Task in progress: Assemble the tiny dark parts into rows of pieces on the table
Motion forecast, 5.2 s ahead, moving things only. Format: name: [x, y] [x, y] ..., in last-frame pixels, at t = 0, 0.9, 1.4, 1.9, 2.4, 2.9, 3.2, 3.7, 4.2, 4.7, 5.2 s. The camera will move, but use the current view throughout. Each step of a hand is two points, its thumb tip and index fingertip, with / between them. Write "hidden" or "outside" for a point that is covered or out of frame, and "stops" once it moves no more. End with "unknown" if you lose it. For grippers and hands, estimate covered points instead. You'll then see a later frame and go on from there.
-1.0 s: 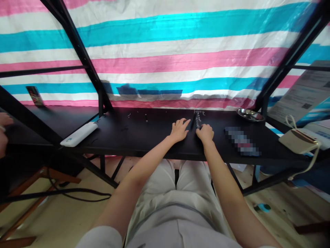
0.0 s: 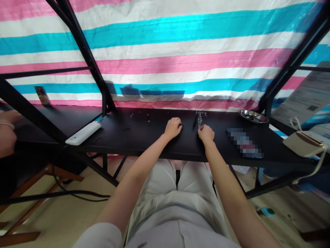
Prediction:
small black sleeve piece with metal tips: [181, 125] [170, 123] [171, 123] [176, 125] [175, 125] [175, 126] [176, 126] [174, 125] [152, 121] stops
left hand: [181, 126]/[181, 125] [170, 123]/[169, 123] [170, 123]/[170, 122] [174, 128]/[177, 121] [173, 124]/[174, 123] [174, 125]/[173, 125] [175, 126]/[174, 125] [176, 127]/[174, 127] [154, 122]/[152, 122] stops
right hand: [200, 129]/[200, 130] [179, 128]/[179, 128] [180, 128]/[180, 128] [180, 128]/[180, 128] [177, 128]/[178, 129] [178, 128]/[178, 129] [177, 128]/[179, 129] [176, 129]/[176, 128] [177, 129]/[175, 127] stops

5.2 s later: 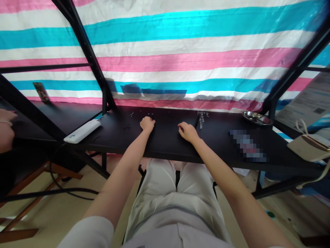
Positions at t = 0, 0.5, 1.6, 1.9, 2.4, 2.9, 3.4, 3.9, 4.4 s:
small black sleeve piece with metal tips: hidden hidden hidden [195, 123] [180, 126] [172, 124] [176, 125] [178, 125] [180, 127]
left hand: [154, 121]/[153, 121] [154, 121]/[152, 121] [192, 129]/[197, 119] [193, 127]/[196, 122] [179, 127]/[178, 126] [172, 124]/[171, 124] [176, 125]/[175, 125] [177, 126]/[179, 123] [178, 125]/[178, 123]
right hand: [180, 128]/[177, 127] [181, 128]/[178, 127] [207, 127]/[208, 125] [206, 128]/[206, 126] [199, 129]/[202, 128] [198, 128]/[199, 129] [187, 129]/[188, 129] [187, 129]/[187, 129] [181, 130]/[182, 130]

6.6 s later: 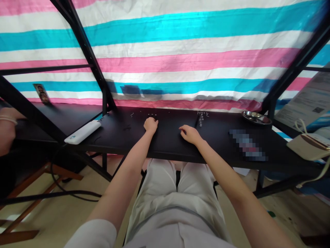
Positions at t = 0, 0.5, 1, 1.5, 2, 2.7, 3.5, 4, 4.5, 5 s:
small black sleeve piece with metal tips: hidden hidden hidden hidden [195, 123] [175, 123] [179, 124] [181, 124] [183, 126] [184, 127]
left hand: [158, 121]/[156, 122] [158, 121]/[156, 122] [169, 124]/[166, 128] [193, 126]/[198, 119] [195, 123]/[194, 123] [175, 122]/[174, 122] [180, 124]/[180, 123] [180, 124]/[181, 123] stops
right hand: [182, 131]/[178, 130] [183, 131]/[179, 129] [199, 127]/[199, 129] [199, 128]/[202, 127] [200, 127]/[202, 126] [199, 126]/[201, 126] [188, 129]/[188, 130] [189, 129]/[189, 130] [187, 128]/[187, 129] [186, 129]/[186, 130]

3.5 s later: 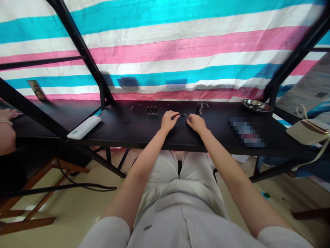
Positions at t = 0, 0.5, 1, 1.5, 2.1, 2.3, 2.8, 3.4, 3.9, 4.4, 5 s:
small black sleeve piece with metal tips: [179, 115] [180, 115] [183, 117] [183, 118] [181, 118] [178, 116] [162, 114] [160, 111] stops
left hand: [179, 116]/[180, 114] [180, 116]/[180, 114] [180, 117]/[181, 115] [181, 118]/[182, 116] [182, 120]/[181, 121] [180, 118]/[179, 119] [164, 117]/[162, 117] [161, 115]/[160, 115] [161, 115]/[159, 115] [160, 114]/[159, 115] [167, 113]/[166, 114]
right hand: [188, 120]/[188, 121] [188, 120]/[188, 121] [187, 119]/[186, 120] [185, 120]/[185, 121] [183, 121]/[183, 122] [181, 122]/[181, 120] [181, 122]/[180, 120] [182, 122]/[180, 120] [182, 121]/[181, 120] [183, 121]/[181, 120] [196, 113]/[196, 114]

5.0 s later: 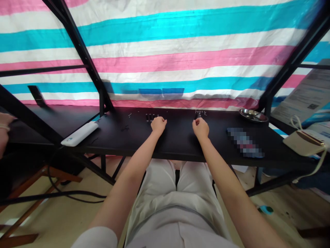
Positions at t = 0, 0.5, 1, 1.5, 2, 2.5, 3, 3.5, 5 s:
small black sleeve piece with metal tips: hidden hidden hidden [193, 119] [192, 120] [188, 120] [177, 125] [173, 122] [179, 126]
left hand: [166, 121]/[164, 122] [175, 126]/[173, 128] [175, 126]/[174, 128] [175, 126]/[173, 129] [175, 126]/[174, 129] [175, 126]/[174, 129] [175, 128]/[179, 123] [174, 124]/[174, 122] [178, 126]/[178, 124]
right hand: [194, 121]/[194, 122] [196, 123]/[199, 123] [197, 122]/[198, 122] [192, 121]/[191, 121] [192, 122]/[191, 122] [189, 123]/[187, 124] [177, 128]/[175, 128] [179, 124]/[177, 123] [180, 127]/[183, 128]

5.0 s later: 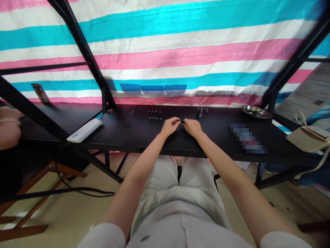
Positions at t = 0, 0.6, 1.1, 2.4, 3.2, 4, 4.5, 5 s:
small black sleeve piece with metal tips: [181, 122] [179, 121] [178, 120] [165, 115] stops
small black sleeve piece: hidden hidden hidden hidden [198, 116] [197, 115] [193, 118] [183, 121]
left hand: [180, 122]/[181, 121] [182, 123]/[179, 126] [180, 123]/[177, 125] [166, 118]/[164, 119] [171, 120]/[170, 121] [176, 123]/[176, 125] [177, 123]/[176, 124] [179, 124]/[182, 117]
right hand: [182, 124]/[185, 124] [181, 124]/[183, 125] [180, 124]/[180, 122] [183, 123]/[182, 123] [197, 121]/[201, 120] [194, 116]/[198, 116] [191, 120]/[193, 121] [183, 123]/[183, 123]

